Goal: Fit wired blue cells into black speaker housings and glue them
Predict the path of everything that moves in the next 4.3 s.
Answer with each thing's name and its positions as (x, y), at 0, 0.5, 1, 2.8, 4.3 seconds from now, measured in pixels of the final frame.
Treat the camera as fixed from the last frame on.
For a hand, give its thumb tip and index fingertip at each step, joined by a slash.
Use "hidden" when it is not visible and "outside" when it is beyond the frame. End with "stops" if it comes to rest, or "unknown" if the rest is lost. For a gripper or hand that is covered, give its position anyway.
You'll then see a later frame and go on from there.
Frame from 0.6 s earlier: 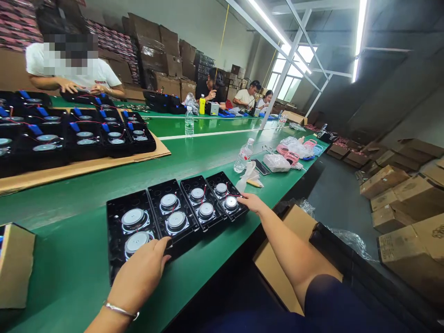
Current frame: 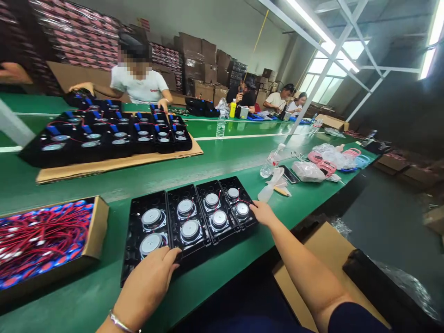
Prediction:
black twin-speaker housing: (150, 233) (138, 244) (144, 244) (137, 243) (137, 243)
black twin-speaker housing: (189, 221) (176, 229) (177, 232) (171, 238) (171, 238)
black twin-speaker housing: (216, 211) (207, 218) (209, 219) (202, 210) (202, 210)
left hand: (172, 262)/(178, 254) (169, 275)/(170, 265) (145, 242)/(142, 226) outside (64, 252)/(58, 245)
right hand: (250, 205)/(245, 204) (239, 224)/(236, 214) (239, 233)/(237, 218) (260, 224)/(259, 212) (126, 212)/(126, 207)

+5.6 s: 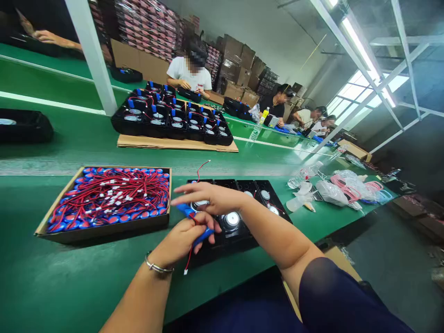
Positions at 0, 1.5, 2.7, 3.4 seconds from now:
wired blue cell: (186, 210) (243, 183) hidden hidden
wired blue cell: (203, 237) (183, 195) (225, 179) (222, 182)
left hand: (211, 225)/(212, 228) (194, 202)/(184, 187) (187, 199)/(181, 192) (189, 189)/(190, 185)
right hand: (200, 205)/(179, 211) (239, 183)/(242, 183) (218, 179)/(220, 178) (216, 186)/(220, 181)

